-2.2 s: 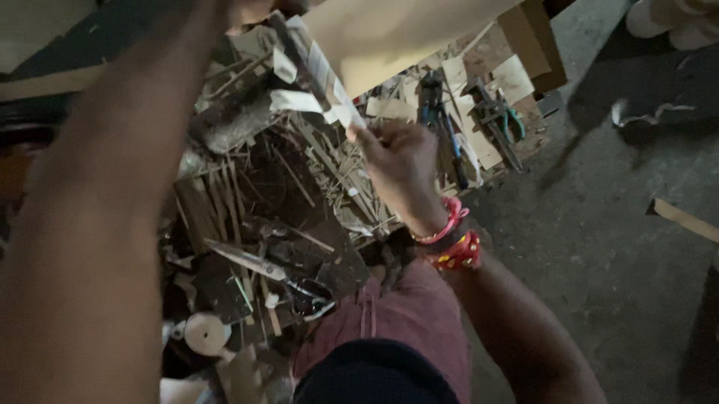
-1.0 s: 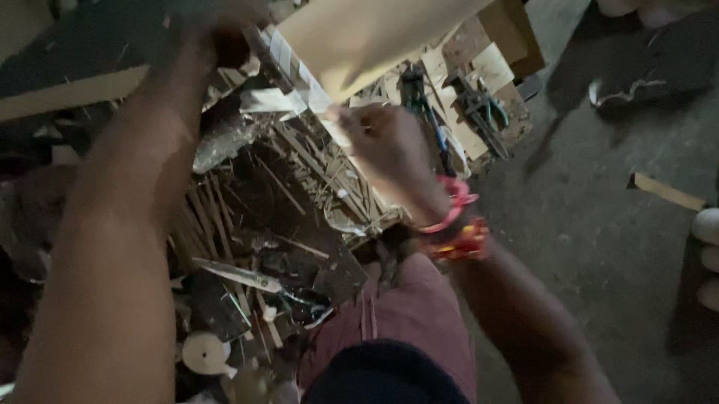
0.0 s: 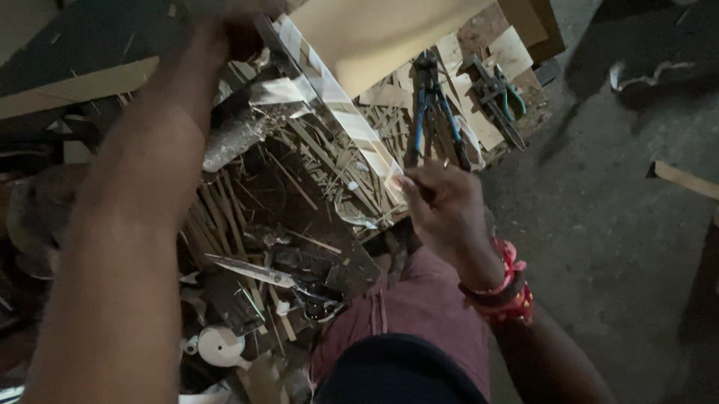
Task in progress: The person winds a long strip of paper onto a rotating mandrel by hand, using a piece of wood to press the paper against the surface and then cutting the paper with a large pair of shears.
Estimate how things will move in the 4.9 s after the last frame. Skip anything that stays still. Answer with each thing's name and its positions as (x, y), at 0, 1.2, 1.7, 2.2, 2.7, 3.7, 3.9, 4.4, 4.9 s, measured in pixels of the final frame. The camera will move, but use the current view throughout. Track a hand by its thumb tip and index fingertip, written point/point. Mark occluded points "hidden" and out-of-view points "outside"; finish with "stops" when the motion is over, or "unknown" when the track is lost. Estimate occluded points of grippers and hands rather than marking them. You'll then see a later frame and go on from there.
long narrow paper strip: (351, 121) (226, 29) (336, 131) (340, 131) (341, 118) (305, 83) (307, 87) (298, 83) (405, 195)
mandrel wrapped in brown paper: (388, 28) outside (419, 6) (413, 12) (440, 11) outside outside outside outside
left hand: (272, 18)/(280, 18) (279, 46)/(289, 35) (267, 50)/(282, 38) (253, 31)/(265, 36) (277, 45)/(281, 56) (244, 20)/(261, 23) (272, 27)/(279, 31) (262, 13)/(273, 21) outside/(273, 10)
right hand: (398, 180)/(402, 188) (219, 67)/(234, 54) (387, 179)/(387, 172) (388, 176)/(389, 177) (374, 149)/(371, 144) (314, 101)/(322, 110) (310, 100)/(318, 118) (294, 98)/(307, 117) (291, 66)/(326, 91)

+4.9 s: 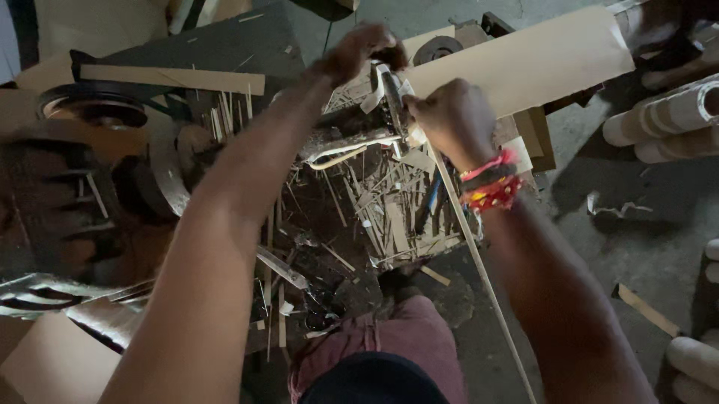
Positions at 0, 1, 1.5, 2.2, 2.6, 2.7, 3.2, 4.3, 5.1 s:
long narrow paper strip: (458, 213) (469, 238) (457, 201) (449, 201) (448, 193) (448, 194) (440, 165) (430, 116) (419, 113)
mandrel wrapped in brown paper: (517, 70) (511, 64) (511, 64) (511, 64) (511, 64) (511, 64) (511, 64) (528, 48) (521, 51)
left hand: (389, 39)/(399, 61) (406, 72)/(398, 62) (417, 162)/(407, 135) (403, 138)/(404, 153) (402, 145)/(409, 155) (403, 144)/(408, 158) (400, 149)/(408, 155) (410, 119)/(421, 111) (405, 80)/(401, 81)
right hand: (407, 96)/(422, 120) (424, 129)/(432, 114) (428, 122)/(425, 129) (423, 121)/(420, 127) (429, 111)/(429, 114) (433, 105)/(428, 115) (428, 113)/(437, 113) (438, 107)/(444, 111) (428, 114)/(431, 110)

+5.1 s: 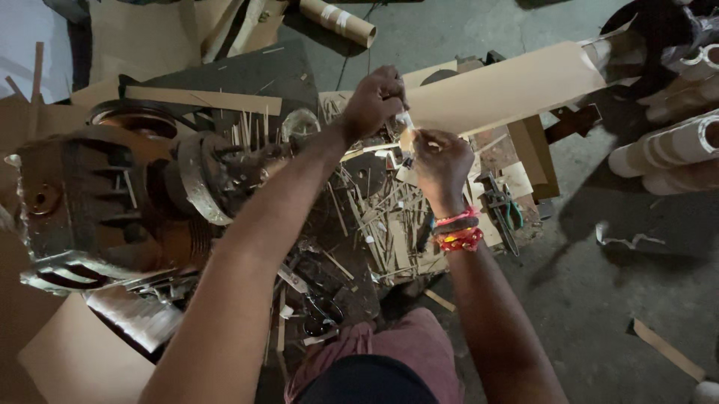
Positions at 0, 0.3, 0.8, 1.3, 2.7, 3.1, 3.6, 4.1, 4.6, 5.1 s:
long narrow paper strip: (408, 132) (409, 133) (405, 123) (428, 185) (419, 162) (440, 256) (440, 270) (423, 266) (412, 240) (412, 240)
mandrel wrapped in brown paper: (503, 88) (505, 89) (498, 100) (500, 95) (499, 92) (419, 131) stops
left hand: (397, 104)/(394, 105) (404, 102)/(395, 100) (407, 95)/(409, 98) (408, 82)/(402, 91) (393, 57)/(392, 61) (332, 225)/(328, 214) (291, 312)/(282, 293) (295, 318)/(277, 310) (328, 299)/(314, 295) (325, 299)/(299, 288)
right hand: (414, 133)/(418, 131) (418, 127)/(420, 127) (410, 122)/(416, 124) (423, 139)/(431, 144) (422, 164)/(416, 191) (407, 148)/(404, 177) (396, 137)/(399, 158) (410, 175)/(398, 180) (388, 269)/(391, 273) (401, 277)/(396, 281)

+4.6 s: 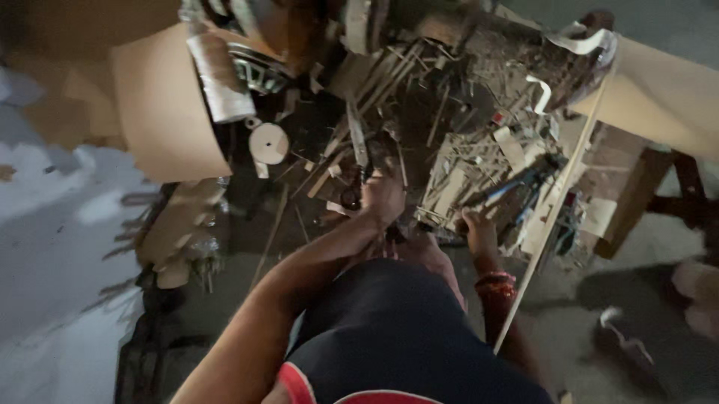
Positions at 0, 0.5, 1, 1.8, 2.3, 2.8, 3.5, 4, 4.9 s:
long narrow paper strip: (558, 202) (558, 202) (558, 202) (558, 202) (592, 244) (586, 224) (613, 217) (597, 213) (598, 212)
flat dark wooden bar: hidden hidden (417, 205) (474, 191) (712, 132) (653, 99) outside outside (687, 77)
left hand: (396, 193)/(386, 181) (396, 190)/(381, 164) (396, 185)/(395, 174) (383, 170)/(378, 159) (552, 274)/(578, 290) (554, 270)/(566, 293) (575, 307)/(564, 324) (567, 262)/(566, 291) (560, 277)/(564, 298)
right hand: (463, 210)/(460, 215) (472, 225)/(463, 225) (436, 191)/(421, 195) (485, 233)/(480, 238) (665, 178)/(650, 175) (638, 152)/(628, 147) (673, 142)/(664, 138) (681, 131)/(667, 133) (681, 126)/(665, 132)

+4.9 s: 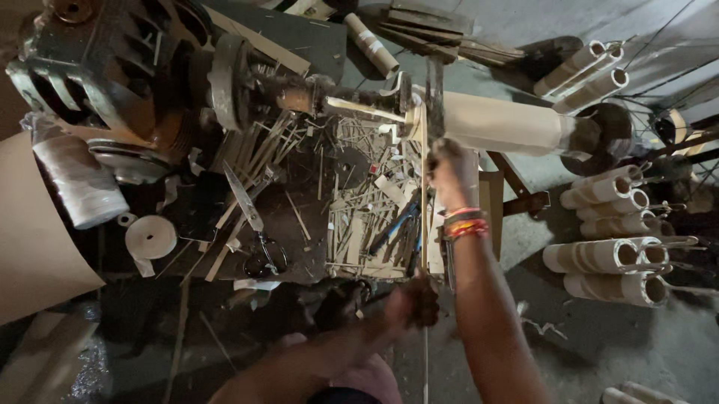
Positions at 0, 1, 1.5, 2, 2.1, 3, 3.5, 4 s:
long narrow paper strip: (425, 213) (423, 210) (419, 210) (414, 205) (418, 203) (441, 200) stops
flat dark wooden bar: (435, 110) (436, 115) (452, 125) (465, 133) (434, 118) (452, 125) (446, 129) (459, 123)
left hand: (422, 275)/(430, 291) (418, 289)/(426, 310) (414, 271)/(422, 290) (410, 257)/(414, 268) (410, 251)/(414, 261) (437, 231)/(437, 252) (439, 253)/(439, 269) (441, 241)/(446, 258)
right hand: (446, 140)/(440, 147) (440, 151)/(433, 153) (438, 153)/(429, 159) (440, 155)/(433, 158) (439, 156)/(432, 160) (458, 157)/(451, 158) (452, 157)/(446, 157) (461, 156)/(454, 158)

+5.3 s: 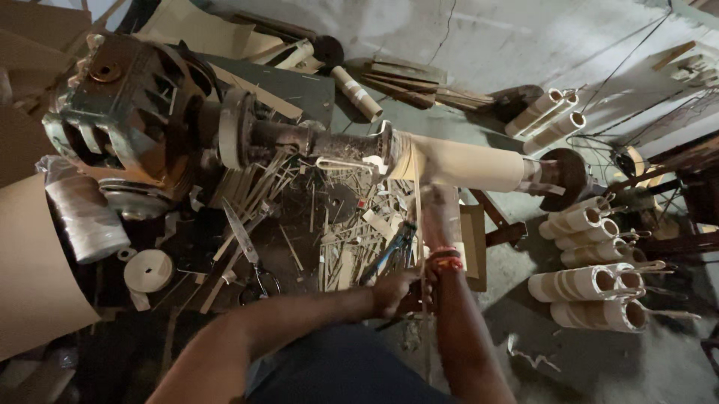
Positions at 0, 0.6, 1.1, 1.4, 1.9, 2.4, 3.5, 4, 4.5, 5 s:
long narrow paper strip: (419, 224) (416, 217) (418, 200) (418, 218) (417, 217) (419, 226) (419, 214) (424, 217) (423, 218) (427, 210)
flat dark wooden bar: (430, 163) (440, 158) (452, 162) (428, 156) (426, 157) (425, 164) (445, 165) (452, 165) (456, 165) (456, 170)
left hand: (426, 267)/(432, 281) (417, 253)/(428, 271) (416, 206)/(420, 223) (424, 243)/(429, 252) (414, 240)/(425, 251) (424, 282)/(431, 284) (420, 237)/(429, 246) (422, 248)/(433, 267) (431, 267)/(434, 275) (426, 223)/(427, 245)
right hand: (430, 189)/(425, 192) (430, 185)/(425, 186) (431, 190)/(426, 193) (435, 184)/(430, 190) (431, 187)/(426, 193) (429, 191)/(423, 192) (436, 188)/(431, 191) (442, 188)/(436, 193) stops

